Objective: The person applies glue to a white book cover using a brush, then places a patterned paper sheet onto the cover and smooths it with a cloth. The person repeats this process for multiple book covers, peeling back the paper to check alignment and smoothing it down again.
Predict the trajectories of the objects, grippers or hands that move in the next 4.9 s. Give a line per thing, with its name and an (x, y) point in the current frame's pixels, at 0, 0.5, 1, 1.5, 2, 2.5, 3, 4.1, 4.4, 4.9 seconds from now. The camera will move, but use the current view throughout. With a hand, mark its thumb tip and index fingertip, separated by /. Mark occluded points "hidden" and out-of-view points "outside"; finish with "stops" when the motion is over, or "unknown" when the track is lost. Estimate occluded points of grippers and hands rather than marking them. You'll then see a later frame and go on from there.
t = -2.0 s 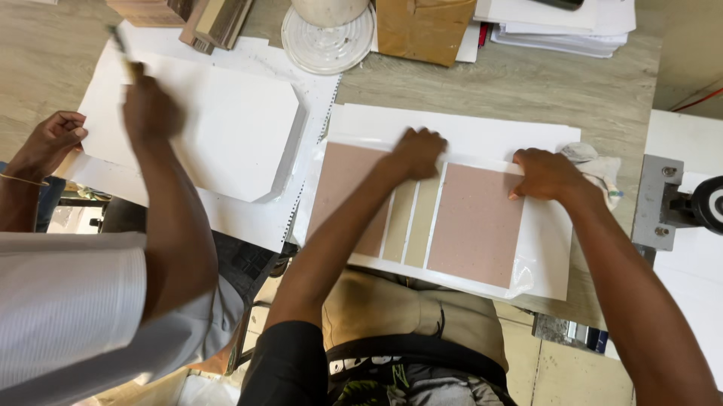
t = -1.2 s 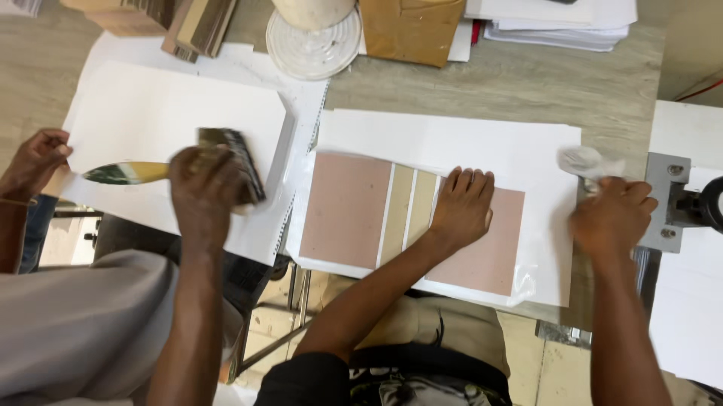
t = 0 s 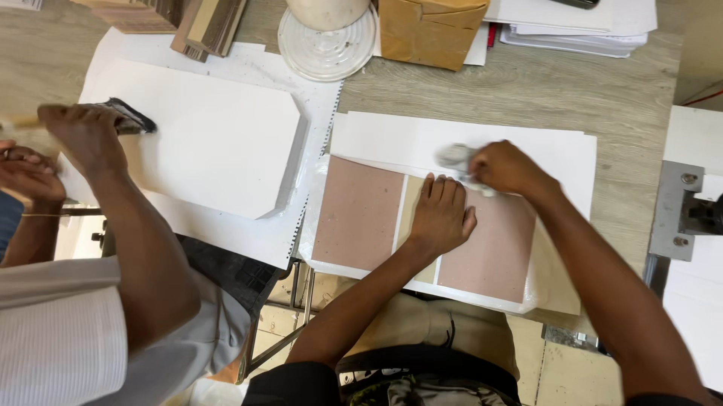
white book cover with two pink boards and beige spine strips: (423, 230) (451, 244) (451, 249) (449, 243) (447, 243) (444, 242) (444, 242) (446, 248) (464, 275) (573, 246)
crumpled white cloth: (461, 164) (513, 182) (451, 164) (479, 177) (466, 174) (376, 145) (486, 180) (599, 181) stops
left hand: (476, 214)/(460, 191) (478, 218)/(463, 181) (467, 215)/(458, 196) (415, 203)/(402, 176) (399, 201)/(393, 185) (391, 206)/(392, 192) (382, 208)/(391, 200) (378, 204)/(386, 209) (360, 258)/(316, 236) (425, 271)/(419, 252)
right hand: (474, 180)/(471, 179) (545, 202)/(532, 217) (473, 187)/(462, 190) (498, 196)/(490, 200) (484, 198)/(485, 196) (386, 168)/(385, 168) (496, 201)/(502, 207) (441, 187)/(448, 196) (466, 236)/(471, 235) outside

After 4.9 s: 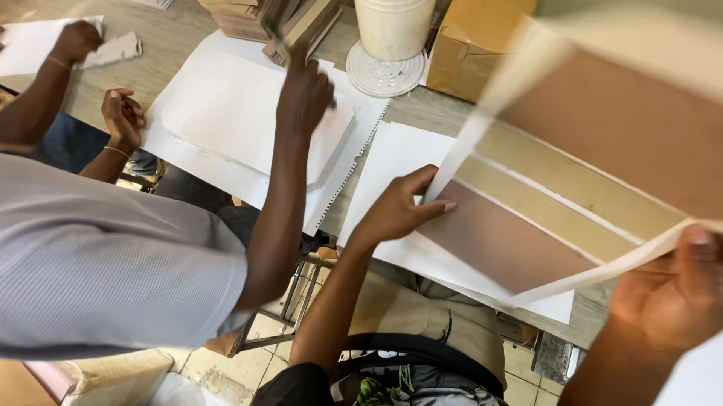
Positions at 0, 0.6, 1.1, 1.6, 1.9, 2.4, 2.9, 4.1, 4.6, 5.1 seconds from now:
white book cover with two pink boards and beige spine strips: (571, 197) (446, 244) (452, 252) (460, 267) (458, 264) (447, 234) (453, 233) (446, 235) stops
crumpled white cloth: (597, 206) (597, 206) (597, 206) (597, 206) (597, 206) (597, 206) (597, 206) (596, 206) (521, 191) (506, 179)
left hand: (454, 210)/(450, 200) (405, 195)/(411, 201) (412, 203)/(413, 185) (405, 223)/(408, 201) (443, 225)/(453, 206) (445, 196)/(449, 190) (467, 214)/(464, 200) (489, 234)/(506, 211) (498, 231)/(504, 219) (489, 227)/(489, 209)
right hand: (697, 238)/(713, 225) (459, 319)/(451, 322) (462, 230)/(471, 211) (486, 252)/(498, 228) (485, 251)/(497, 227) (474, 224)/(486, 199) (477, 225)/(480, 209) (600, 228)/(605, 231) (520, 224)/(521, 227) (494, 214)/(496, 218)

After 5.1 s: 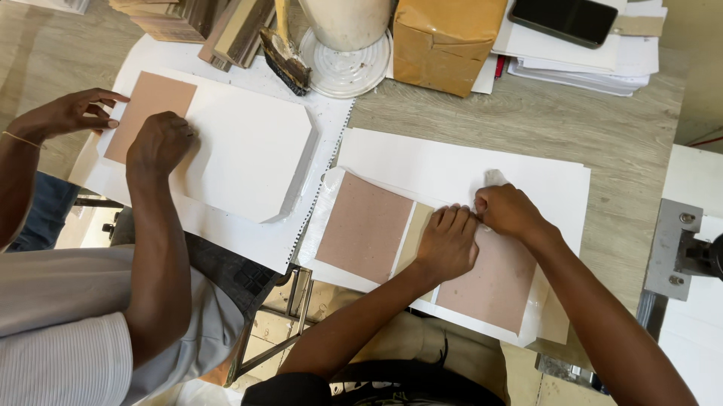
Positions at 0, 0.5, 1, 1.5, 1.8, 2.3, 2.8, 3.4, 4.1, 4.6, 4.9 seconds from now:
white book cover with two pink boards and beige spine strips: (424, 251) (422, 254) (418, 253) (417, 257) (417, 255) (483, 276) (481, 276) (483, 273) (480, 276) stops
crumpled white cloth: (493, 180) (536, 194) (469, 194) (518, 215) (421, 179) (519, 216) (532, 223) (509, 224) (418, 189) (415, 185) (403, 180)
left hand: (475, 243)/(474, 222) (456, 244)/(441, 206) (440, 235)/(428, 216) (426, 241)/(409, 204) (422, 234)/(407, 203) (486, 254)/(469, 219) (420, 221)/(419, 199) (427, 221)/(435, 199) (428, 227)/(431, 223) (416, 233)/(419, 235) (419, 234)/(421, 232)
right hand: (482, 220)/(484, 224) (544, 233)/(542, 243) (474, 224)/(467, 226) (515, 231)/(513, 232) (417, 202)/(414, 200) (522, 238)/(517, 247) (528, 243)/(529, 225) (514, 233)/(509, 229) (435, 203)/(434, 200) (432, 194)/(427, 202) (420, 191)/(416, 198)

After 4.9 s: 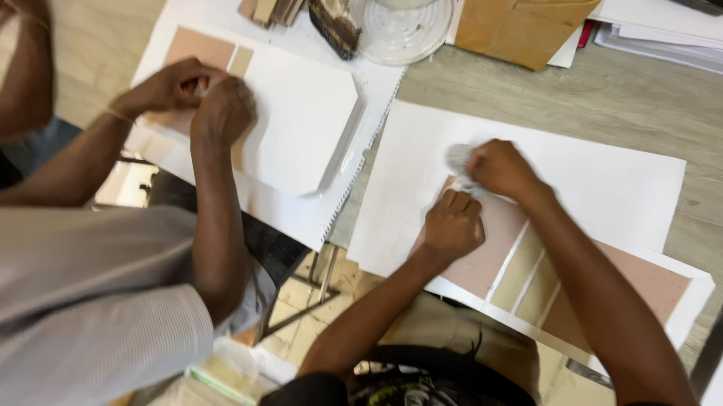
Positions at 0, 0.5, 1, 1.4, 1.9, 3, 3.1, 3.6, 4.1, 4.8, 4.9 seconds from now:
white book cover with two pink boards and beige spine strips: (533, 277) (537, 275) (535, 273) (542, 293) (528, 319) (535, 342) (535, 344) (587, 343) outside (437, 295) (433, 309)
crumpled white cloth: (461, 164) (701, 216) (709, 228) stops
left hand: (469, 223)/(472, 222) (461, 222)/(467, 227) (465, 221)/(470, 223) (453, 218)/(468, 226) (410, 227)/(412, 217) (431, 251)/(433, 246) (434, 255)/(438, 246) (364, 340)/(408, 267) (453, 298)/(491, 273) (557, 272)/(570, 269) (547, 277)/(559, 271)
right hand: (474, 176)/(468, 183) (721, 225)/outside (456, 169)/(459, 175) (457, 185)/(449, 183) (430, 222)/(423, 221) (441, 255)/(436, 259) (444, 254)/(443, 262) (598, 194)/(585, 186) unknown

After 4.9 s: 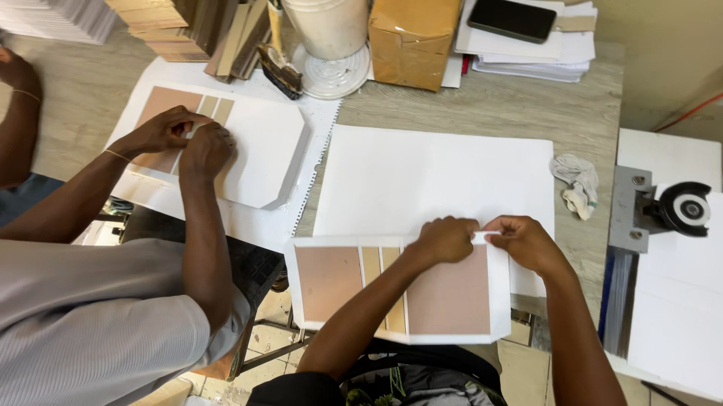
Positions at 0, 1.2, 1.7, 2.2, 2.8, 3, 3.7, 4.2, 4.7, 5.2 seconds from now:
white book cover with two pink boards and beige spine strips: (389, 289) (368, 285) (368, 257) (386, 245) (372, 232) (373, 231) (374, 230) (375, 235) stops
crumpled white cloth: (576, 184) (576, 184) (576, 184) (576, 184) (576, 184) (576, 184) (474, 227) (428, 158) (428, 160) (472, 259)
left hand: (472, 241)/(483, 238) (447, 221)/(457, 225) (411, 167)/(420, 175) (420, 173)/(440, 154) (455, 217)/(468, 208) (454, 217)/(465, 211) (450, 214)/(455, 195) (442, 207)/(445, 208) (438, 214)/(442, 213) (435, 213)/(443, 208)
right hand: (491, 244)/(484, 238) (464, 223)/(456, 220) (474, 254)/(464, 261) (491, 229)/(481, 234) (451, 246)/(474, 229) (456, 265)/(466, 243) (479, 256)/(479, 255) (445, 169)/(445, 166) (447, 173)/(447, 174) (488, 268)/(485, 269)

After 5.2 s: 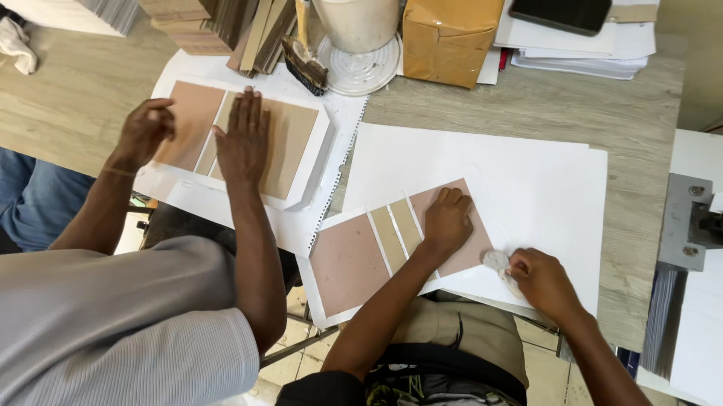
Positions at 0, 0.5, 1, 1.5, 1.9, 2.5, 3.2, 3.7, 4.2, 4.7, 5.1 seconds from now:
white book cover with two pink boards and beige spine strips: (398, 240) (403, 245) (410, 261) (447, 282) (482, 342) (477, 334) (474, 334) (455, 315) (381, 305) (403, 313) (398, 306)
crumpled white cloth: (500, 267) (629, 232) (624, 211) (618, 220) stops
left hand: (461, 217)/(471, 212) (316, 272)/(291, 268) (336, 320)/(326, 297) (346, 320)/(347, 298) (385, 296)/(389, 282) (380, 268)/(381, 281) (369, 271)/(382, 260) (360, 306)/(366, 310) (444, 225)/(418, 240) (515, 288)/(498, 294) (505, 272)/(498, 284)
right hand: (516, 277)/(512, 277) (652, 229)/(644, 245) (652, 213)/(643, 207) (549, 264)/(560, 243) (399, 285)/(402, 287) (396, 281)/(395, 284) (385, 277)/(400, 294) (472, 240)/(499, 265) (537, 317)/(526, 320) (524, 282)/(518, 291) (518, 285)/(511, 265)

